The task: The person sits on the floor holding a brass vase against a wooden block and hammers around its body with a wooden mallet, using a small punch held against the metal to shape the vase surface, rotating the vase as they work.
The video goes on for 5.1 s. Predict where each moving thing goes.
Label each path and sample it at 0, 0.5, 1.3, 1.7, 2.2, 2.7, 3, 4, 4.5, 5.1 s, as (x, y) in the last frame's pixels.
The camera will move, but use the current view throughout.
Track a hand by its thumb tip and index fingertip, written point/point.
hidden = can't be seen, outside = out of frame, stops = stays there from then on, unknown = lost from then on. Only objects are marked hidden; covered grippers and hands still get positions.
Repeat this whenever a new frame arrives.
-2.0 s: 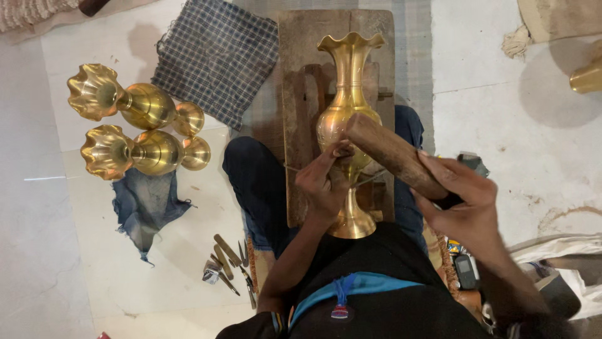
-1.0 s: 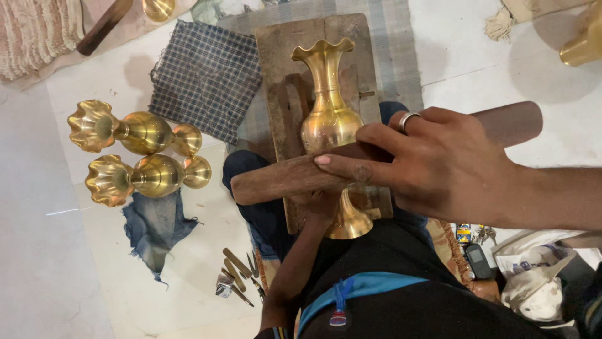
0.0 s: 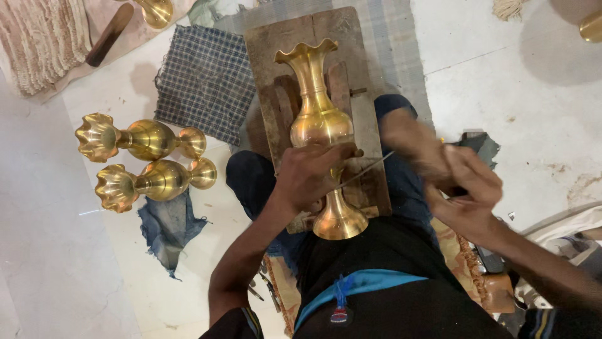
long wooden mallet stick: (433, 162) (431, 157) (380, 167) (396, 153) (417, 154) (408, 182) (410, 185) (439, 181) (425, 160) (424, 163)
small metal punch: (350, 153) hidden hidden hidden (346, 145) (361, 153) (365, 156) (359, 128) (343, 95) (377, 128)
left hand: (344, 174)/(347, 149) (327, 168)/(322, 157) (334, 164)/(328, 156) (331, 166)/(328, 155) (338, 165)/(349, 141) (333, 157)/(368, 143) (341, 153)/(370, 147) (349, 131)/(373, 122) (337, 116)/(351, 77) (360, 133)/(395, 126)
right hand: (430, 180)/(434, 145) (422, 171)/(389, 149) (382, 173)/(326, 170) (406, 166)/(362, 140) (430, 177)/(425, 137) (401, 207)/(417, 174) (405, 204)/(420, 178) (418, 200)/(437, 178) (393, 181)/(399, 165) (415, 192)/(433, 157)

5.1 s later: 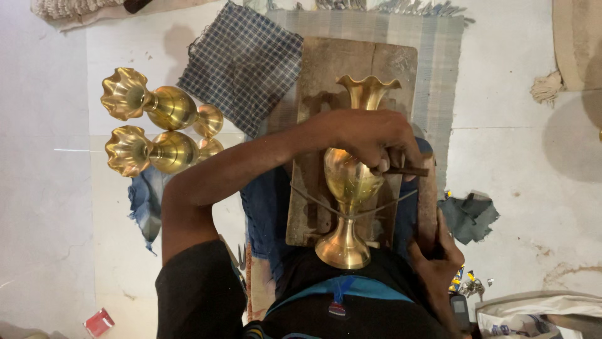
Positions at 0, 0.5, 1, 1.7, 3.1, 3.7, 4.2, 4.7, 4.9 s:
long wooden mallet stick: (428, 212) (448, 234) (436, 226) (459, 151) (460, 163) (465, 188) (500, 162) (475, 123) (464, 103)
small metal punch: (403, 171) (402, 179) (401, 175) (388, 144) (390, 148) (397, 157) (392, 152) (378, 140) (368, 140)
left hand: (385, 170)/(421, 175) (382, 175)/(408, 185) (378, 170)/(408, 179) (368, 161)/(392, 140) (368, 165)/(399, 143) (377, 158)/(404, 156) (371, 158)/(404, 145) (362, 165)/(381, 133) (357, 166)/(370, 133)
right hand: (411, 237)/(438, 209) (423, 251)/(450, 231) (424, 243)/(453, 230) (476, 184)/(469, 132) (466, 201)/(476, 151) (456, 219)/(474, 184) (477, 199)/(497, 155) (478, 168)/(474, 109) (489, 152)/(460, 86)

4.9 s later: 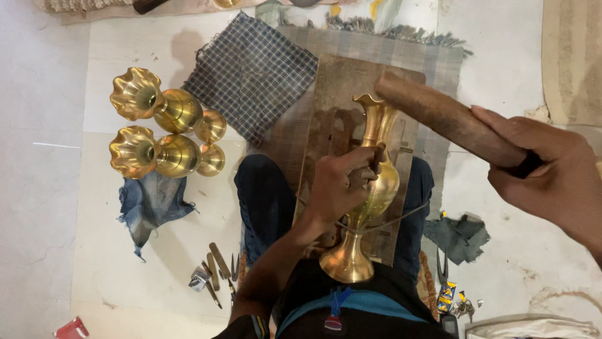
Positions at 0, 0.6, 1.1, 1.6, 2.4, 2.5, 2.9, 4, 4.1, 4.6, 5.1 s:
long wooden mallet stick: (470, 130) (448, 138) (453, 151) (452, 199) (460, 275) (443, 243) (460, 198) (465, 148) (447, 134) (449, 132) (422, 141)
small metal punch: (376, 158) (358, 176) (374, 172) (377, 184) (376, 160) (378, 161) (386, 170) (366, 170) (363, 172) (356, 175) (368, 175)
left hand: (364, 183)/(379, 151) (354, 172)/(362, 171) (364, 187)/(382, 157) (371, 190)/(402, 176) (373, 175)/(388, 147) (365, 180)/(385, 148) (371, 182)/(396, 159) (363, 185)/(370, 159) (361, 170)/(371, 158) (351, 174)/(360, 162) (362, 177)/(372, 161)
right hand: (492, 178)/(468, 114) (475, 161)/(416, 115) (469, 186)/(444, 128) (473, 232)/(493, 198) (410, 249)/(447, 232) (401, 239)/(425, 225) (439, 228)/(468, 194) (481, 179)/(429, 132) (468, 171)/(426, 109) (464, 166)/(391, 123) (455, 176)/(400, 126)

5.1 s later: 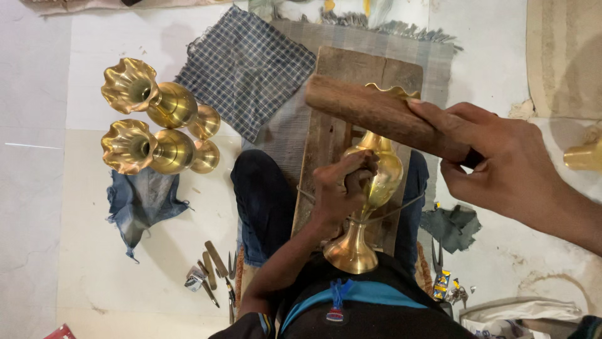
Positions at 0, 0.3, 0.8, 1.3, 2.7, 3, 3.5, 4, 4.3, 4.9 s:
long wooden mallet stick: (423, 130) (456, 163) (470, 213) (436, 235) (463, 142) (437, 135) (412, 142) (426, 149) (446, 156) (470, 221)
small metal punch: (368, 167) (374, 173) (390, 178) (393, 185) (348, 172) (346, 170) (348, 172) (357, 171) (366, 172) (391, 186)
left hand: (362, 169)/(372, 152) (365, 187)/(383, 156) (384, 192)/(399, 174) (382, 189)/(406, 185) (349, 170)/(356, 160) (347, 173)/(350, 159) (343, 175)/(347, 164) (357, 181)/(360, 164) (363, 171)/(375, 158) (373, 199)/(396, 183)
right hand: (455, 164)/(402, 116) (473, 189)/(455, 131) (463, 236)/(481, 198) (427, 250)/(452, 230) (456, 162)/(394, 115) (446, 161)/(375, 119) (429, 172)/(359, 125) (444, 175)/(379, 121) (464, 188)/(415, 134) (457, 237)/(474, 207)

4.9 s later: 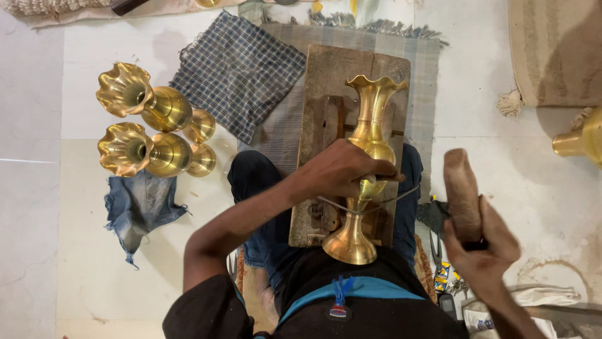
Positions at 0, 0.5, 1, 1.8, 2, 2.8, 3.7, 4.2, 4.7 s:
long wooden mallet stick: (465, 207) (430, 225) (415, 161) (428, 136) (420, 140) (417, 223) (432, 218) (415, 176) (434, 149)
small metal punch: (386, 178) (390, 178) (352, 157) (337, 161) (347, 153) (397, 190) (390, 181) (353, 168) (353, 165)
left hand: (369, 192)/(391, 175) (377, 175)/(402, 179) (346, 161)/(357, 151) (340, 162)/(339, 148) (349, 161)/(349, 142) (383, 180)/(402, 182) (366, 176)/(398, 174) (345, 168)/(350, 155) (348, 166)/(356, 154)
right hand: (453, 225)/(467, 193) (420, 236)/(445, 216) (423, 195)/(432, 155) (443, 159)/(395, 128) (409, 170)/(430, 127) (403, 240)/(428, 214) (422, 246)/(444, 222) (422, 209)/(435, 173) (457, 184)/(410, 135)

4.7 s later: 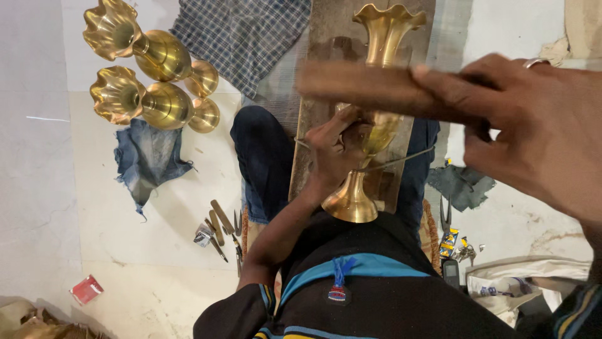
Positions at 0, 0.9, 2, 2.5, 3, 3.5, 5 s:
long wooden mallet stick: (451, 99) (453, 186) (384, 240) (369, 240) (424, 218) (456, 202) (424, 101)
small metal punch: (360, 121) (399, 143) (343, 107) (381, 111) (396, 134) (408, 156) (355, 128)
left hand: (355, 121)/(363, 108) (383, 137)/(411, 138) (350, 117)/(352, 101) (375, 118)/(391, 104) (379, 134)/(412, 126) (388, 139)/(419, 150) (355, 128)/(357, 131)
right hand: (474, 140)/(425, 81) (435, 203)/(456, 184) (388, 235)/(385, 210) (374, 230)/(353, 214) (411, 223)/(420, 198) (429, 217)/(447, 209) (450, 141)/(427, 81)

